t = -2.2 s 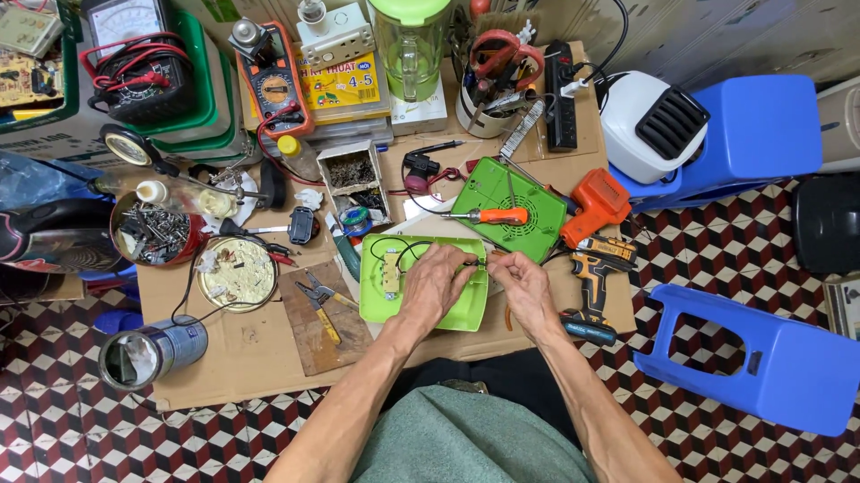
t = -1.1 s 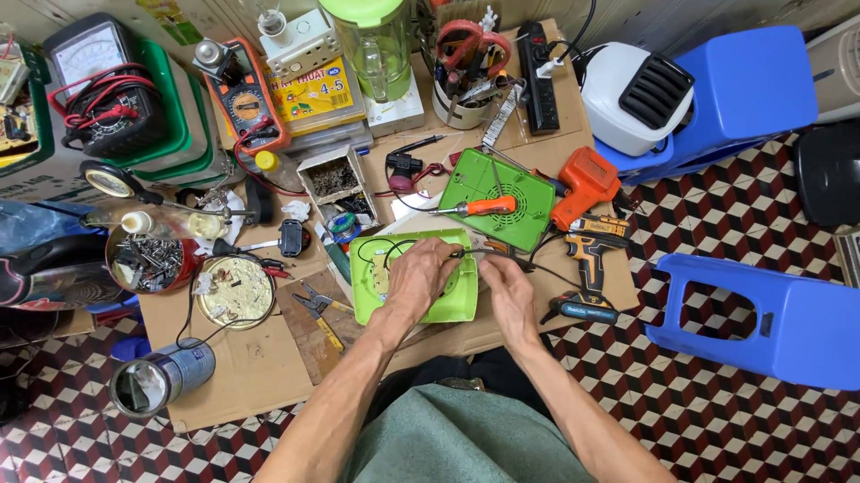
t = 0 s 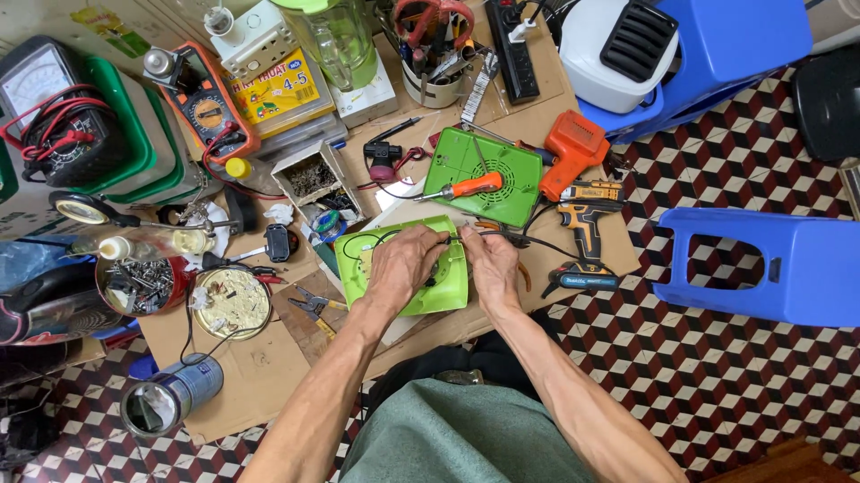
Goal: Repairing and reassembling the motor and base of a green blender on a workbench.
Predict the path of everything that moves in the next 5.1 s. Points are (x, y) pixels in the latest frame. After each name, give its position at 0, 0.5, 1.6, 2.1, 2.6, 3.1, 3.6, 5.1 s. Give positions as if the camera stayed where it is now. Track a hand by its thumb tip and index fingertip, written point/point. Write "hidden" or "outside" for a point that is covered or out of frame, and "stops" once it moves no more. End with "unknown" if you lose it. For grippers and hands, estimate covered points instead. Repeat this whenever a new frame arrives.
black power cord: (494, 235) (494, 236) (472, 225) (470, 214) (473, 215) (436, 258) hidden (414, 324)
left hand: (445, 251)/(443, 236) (444, 251)/(442, 238) (439, 245)/(449, 210) (441, 241)/(458, 219) (443, 240)/(460, 217) (325, 241)/(325, 225) (344, 298)/(328, 269) (361, 282)/(328, 264)
right hand: (466, 231)/(461, 243) (463, 233)/(457, 243) (461, 236)/(457, 230) (465, 234)/(461, 231) (467, 232)/(462, 237) (458, 250)/(451, 245) (380, 262)/(386, 225) (412, 236)/(417, 212)

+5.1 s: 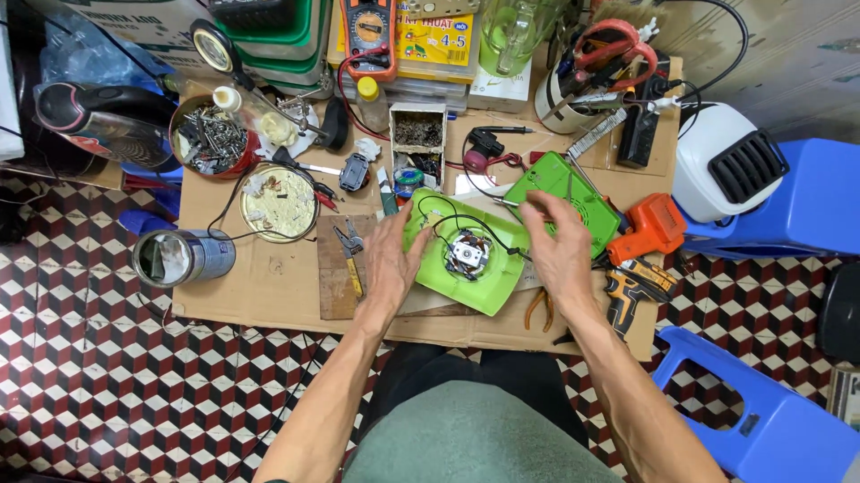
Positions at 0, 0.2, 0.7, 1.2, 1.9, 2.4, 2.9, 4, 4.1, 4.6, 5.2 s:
left hand: (428, 234)/(407, 203) (412, 260)/(399, 234) (442, 267)/(437, 244) (392, 265)/(374, 252) (455, 283)/(432, 259) (452, 249)/(467, 237) (446, 251)/(464, 241) (458, 272)/(465, 253) (463, 272)/(467, 253) (465, 264)/(468, 243) (434, 263)/(446, 253)
right hand: (515, 214)/(523, 197) (579, 256)/(576, 249) (602, 267)/(596, 258) (564, 230)/(563, 221) (506, 300)/(502, 279) (528, 306)/(507, 285) (543, 326)/(531, 304) (558, 329)/(530, 301) (563, 313)/(530, 307) (558, 311)/(520, 308) (523, 318)/(492, 301)

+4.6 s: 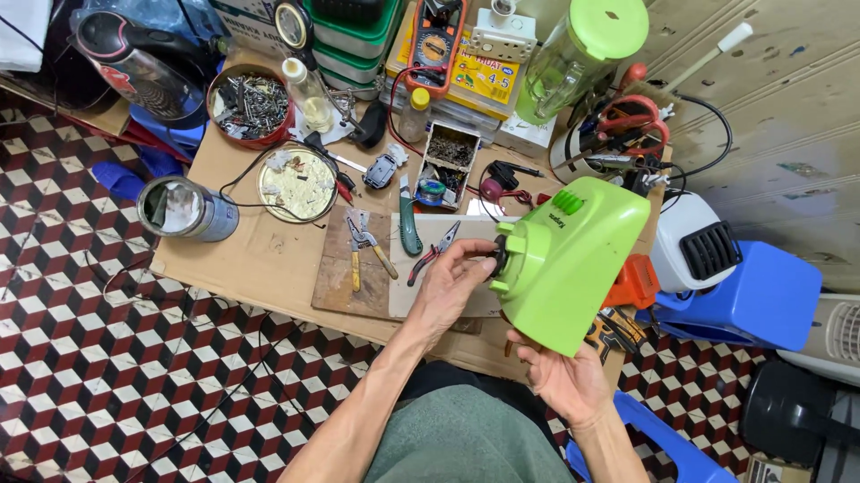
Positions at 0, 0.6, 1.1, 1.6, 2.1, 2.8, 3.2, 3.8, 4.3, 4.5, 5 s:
left hand: (492, 265)/(493, 249) (452, 265)/(461, 259) (437, 272)/(454, 272) (441, 259)/(467, 259) (439, 270)/(459, 268) (434, 264)/(450, 261) (432, 256)/(446, 253) (430, 259)/(437, 268) (426, 270)/(436, 269) (426, 269)/(441, 271) (436, 269)/(443, 273)
right hand: (559, 329)/(523, 321) (530, 328)/(500, 311) (516, 329)/(493, 313) (503, 334)/(498, 315) (500, 332)/(499, 310) (509, 329)/(490, 312) (505, 330)/(482, 315) (505, 318)/(476, 311) (485, 319)/(463, 317) (487, 325)/(466, 319) (499, 321)/(479, 319)

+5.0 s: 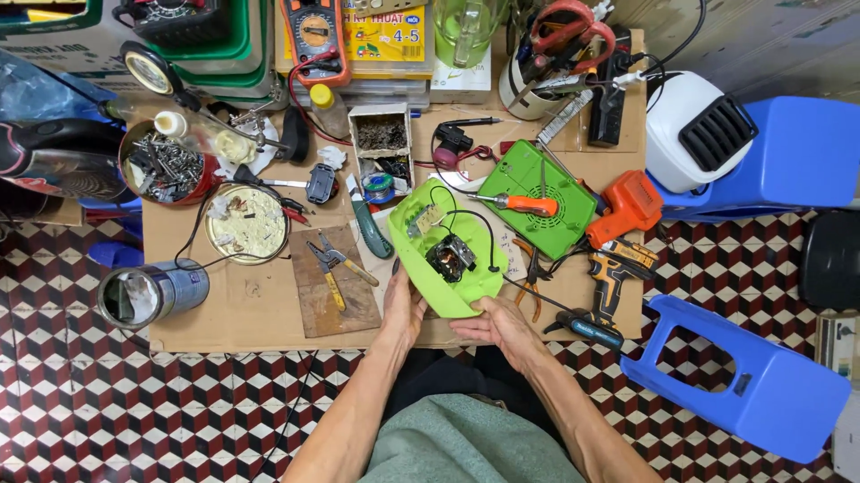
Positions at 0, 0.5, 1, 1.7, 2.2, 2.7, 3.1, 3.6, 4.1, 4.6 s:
orange-handled cutting pliers: (528, 256) (528, 256) (528, 256) (528, 256) (528, 256) (553, 262) (594, 250) (553, 253) (548, 258) (545, 259)
left hand: (404, 261)/(416, 259) (411, 259)/(422, 259) (403, 253)/(417, 252) (401, 252)/(413, 251) (403, 243)/(413, 242) (404, 241)/(412, 242) (401, 245)/(411, 247) (403, 249)/(418, 252) (404, 249)/(421, 259) (407, 249)/(419, 265)
right hand: (478, 301)/(461, 300) (522, 292)/(506, 311) (559, 274)/(561, 261) (549, 273)/(561, 264) (585, 279)/(586, 257) (554, 259)/(561, 253) (591, 249)/(581, 252) (543, 253)/(535, 254) (537, 257)/(525, 244) (537, 270)/(522, 279)

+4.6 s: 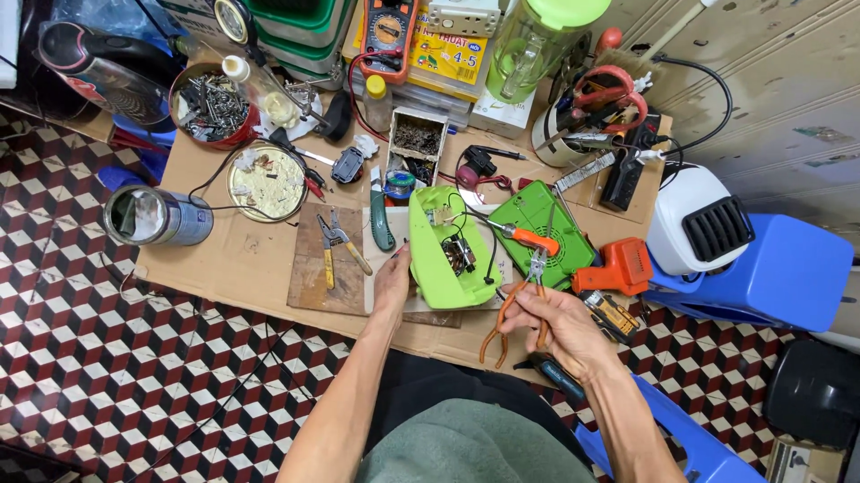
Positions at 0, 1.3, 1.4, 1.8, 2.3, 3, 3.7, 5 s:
orange-handled cutting pliers: (531, 284) (543, 291) (547, 290) (525, 253) (489, 263) stops
left hand: (407, 245)/(412, 265) (511, 314)/(524, 330) (518, 313)/(527, 329) (389, 287)/(404, 296) (401, 263)/(414, 270) (405, 260)/(420, 264) stops
right hand: (522, 289)/(506, 295) (540, 323)/(508, 295) (536, 302)/(501, 286) (507, 277)/(520, 264) (487, 280)/(498, 257) (482, 280)/(497, 267) (480, 278)/(497, 266) (488, 276)/(502, 272)

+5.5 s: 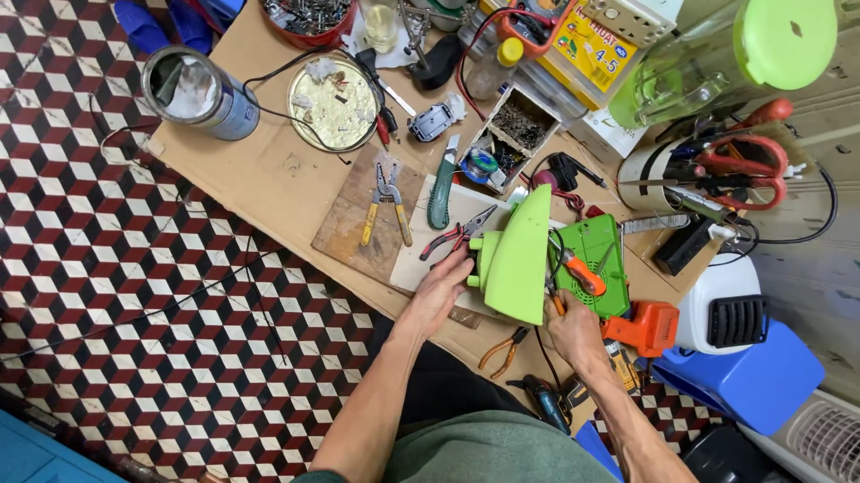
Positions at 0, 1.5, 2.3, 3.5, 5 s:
orange-handled cutting pliers: (555, 298) (546, 292) (544, 288) (540, 289) (596, 286)
left hand: (468, 262)/(471, 244) (464, 250)/(471, 248) (466, 256)/(478, 249) (467, 255)/(481, 251) (493, 255)/(497, 232)
right hand: (544, 299)/(552, 304) (540, 295)/(549, 294) (538, 295)/(552, 287) (539, 300)/(543, 295) (577, 284)/(572, 284)

